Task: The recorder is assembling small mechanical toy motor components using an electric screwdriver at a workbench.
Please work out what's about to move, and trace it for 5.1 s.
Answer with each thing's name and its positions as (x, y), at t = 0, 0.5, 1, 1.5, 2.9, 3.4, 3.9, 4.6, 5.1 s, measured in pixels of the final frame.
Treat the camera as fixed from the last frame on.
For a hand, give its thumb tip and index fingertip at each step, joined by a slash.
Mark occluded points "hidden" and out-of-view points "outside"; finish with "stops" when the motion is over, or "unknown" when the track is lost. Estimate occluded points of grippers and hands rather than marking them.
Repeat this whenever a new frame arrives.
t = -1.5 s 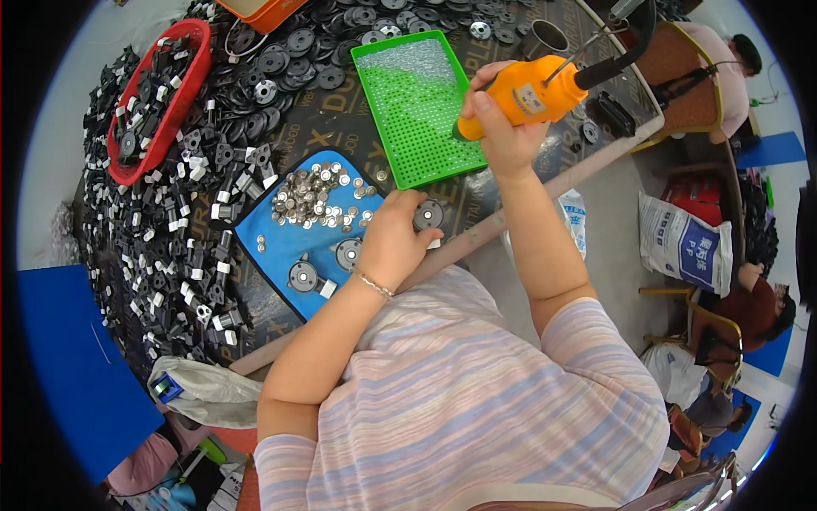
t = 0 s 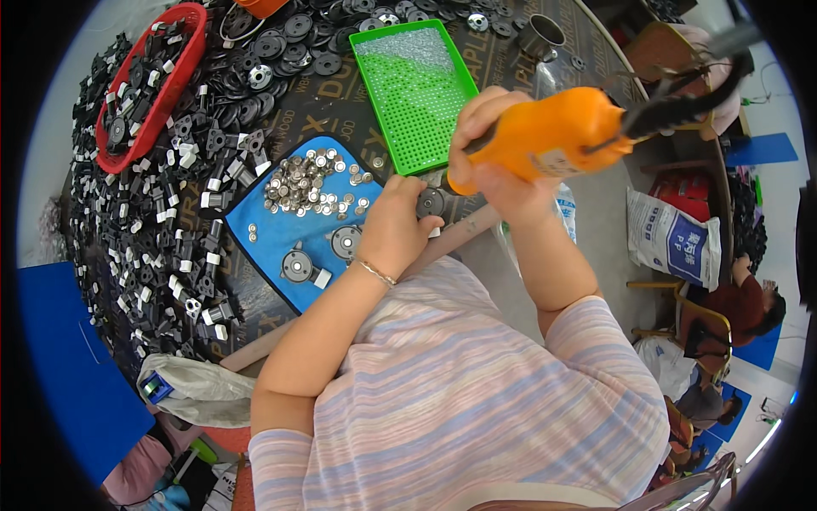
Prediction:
orange electric screwdriver: (543, 138) (544, 156) (536, 171) (498, 183) (550, 81) (532, 75) (535, 71) (293, 213) (269, 225)
black round motor assembly with white tab: (349, 241) (349, 241) (349, 242) (350, 242) (359, 230) (370, 217) stops
left hand: (436, 223)/(424, 189) (419, 214)/(408, 197) (402, 211)/(393, 205) (382, 253)/(356, 209) (380, 241)/(355, 214) (392, 227)/(366, 199) (349, 267)/(303, 222) (328, 268)/(297, 245) (329, 268)/(300, 247)
right hand: (469, 176)/(469, 127) (495, 184)/(491, 129) (495, 198)/(483, 138) (426, 222)/(423, 170) (509, 73)/(522, 58) (491, 67)/(505, 52) (494, 64)/(507, 49) (254, 275)/(248, 229) (250, 288)/(236, 259)

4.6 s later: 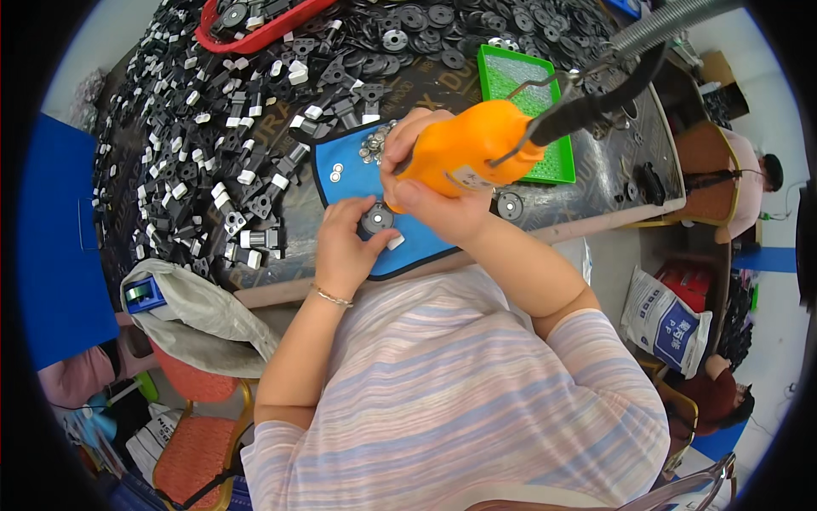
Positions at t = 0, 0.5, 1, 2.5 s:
orange electric screwdriver: (462, 153) (421, 156) (623, 126) (633, 171)
black round motor assembly with white tab: (377, 220) (375, 224) (396, 214) (458, 214)
left hand: (393, 236)/(372, 203) (395, 235)/(374, 205) (415, 228)/(383, 200) (455, 236)/(450, 197)
right hand: (391, 192)/(400, 150) (361, 209)/(363, 174) (593, 115)/(601, 98) (605, 168)/(600, 139)

